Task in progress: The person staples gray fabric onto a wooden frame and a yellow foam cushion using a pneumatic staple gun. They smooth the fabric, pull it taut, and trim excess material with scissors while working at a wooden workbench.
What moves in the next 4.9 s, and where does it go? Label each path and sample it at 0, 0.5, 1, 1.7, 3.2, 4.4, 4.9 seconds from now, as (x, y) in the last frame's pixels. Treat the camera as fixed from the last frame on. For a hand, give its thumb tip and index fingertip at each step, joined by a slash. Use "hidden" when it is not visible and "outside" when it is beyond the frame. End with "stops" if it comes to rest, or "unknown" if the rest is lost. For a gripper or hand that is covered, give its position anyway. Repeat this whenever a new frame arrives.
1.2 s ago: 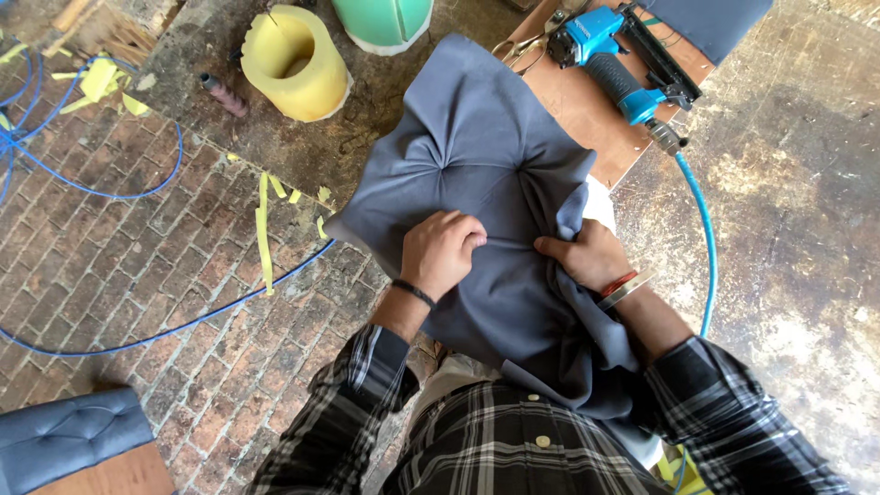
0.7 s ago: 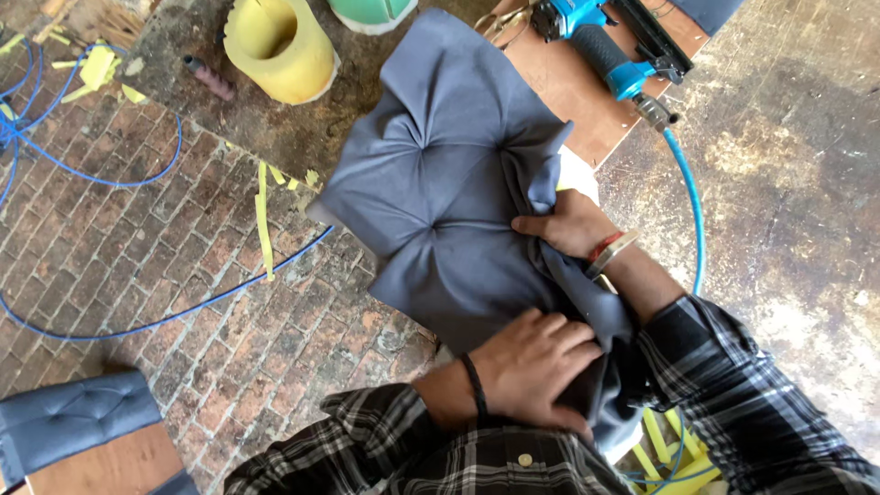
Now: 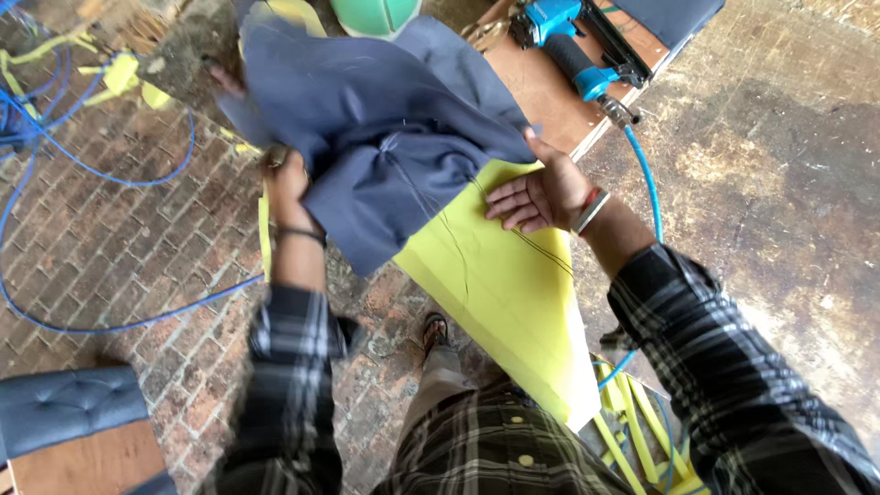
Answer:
gray upholstery fabric: (382, 131) (419, 127) (424, 134) (424, 142) (438, 149) (444, 155) (448, 156)
blue pneumatic staple gun: (575, 48) (575, 48) (575, 48) (575, 48) (577, 241) (555, 236) (590, 260)
dark tufting thread: (533, 245) (517, 206) (521, 240) (527, 242) hidden hidden hidden
left hand: (290, 141)/(283, 133) (473, 201)/(476, 165) (487, 221)/(497, 205) (489, 229)/(486, 219) (515, 205)/(515, 201) (522, 225)/(528, 218) (521, 227)/(528, 221)
right hand: (529, 135)/(491, 200) (531, 221)/(526, 221) (541, 260)/(535, 252) (566, 250)/(562, 246) (570, 261)/(591, 274) (557, 253)/(573, 266) (579, 274)/(584, 284)

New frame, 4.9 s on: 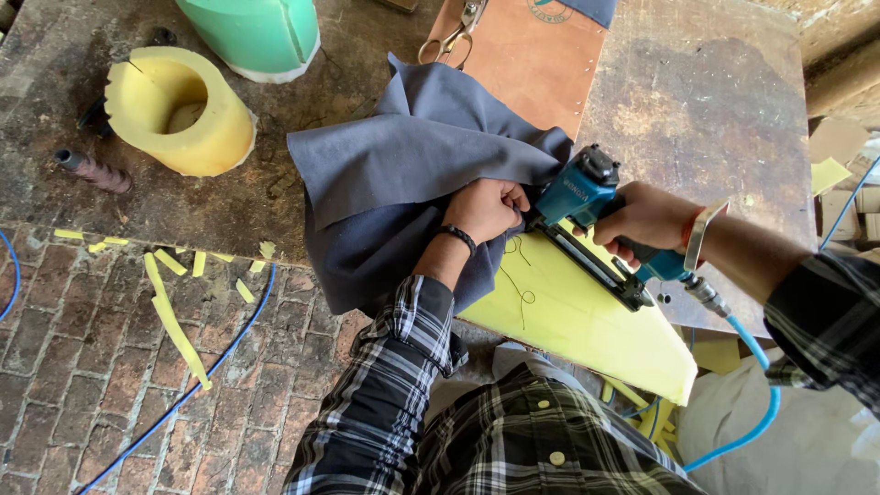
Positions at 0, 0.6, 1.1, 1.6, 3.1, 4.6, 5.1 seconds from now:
gray upholstery fabric: (419, 172) (420, 181) (414, 173) (396, 166) (404, 179) (403, 184) (402, 169)
blue pneumatic staple gun: (608, 226) (579, 230) (667, 194) (621, 195) (677, 215) stops
brass-handled scissors: (461, 28) (461, 28) (461, 28) (461, 28) (595, 133) (578, 274) (565, 92)
left hand: (518, 218)/(522, 210) (518, 219)/(527, 214) (500, 202)/(499, 197) (505, 215)/(498, 210) (514, 190)/(520, 190) (507, 199)/(511, 195) (425, 335)/(424, 332)
right hand: (598, 241)/(605, 249) (583, 260)/(595, 253) (637, 214)/(645, 213) (589, 216)/(592, 181) (594, 174)/(607, 184) (596, 320)/(620, 323) (558, 135)/(577, 146)

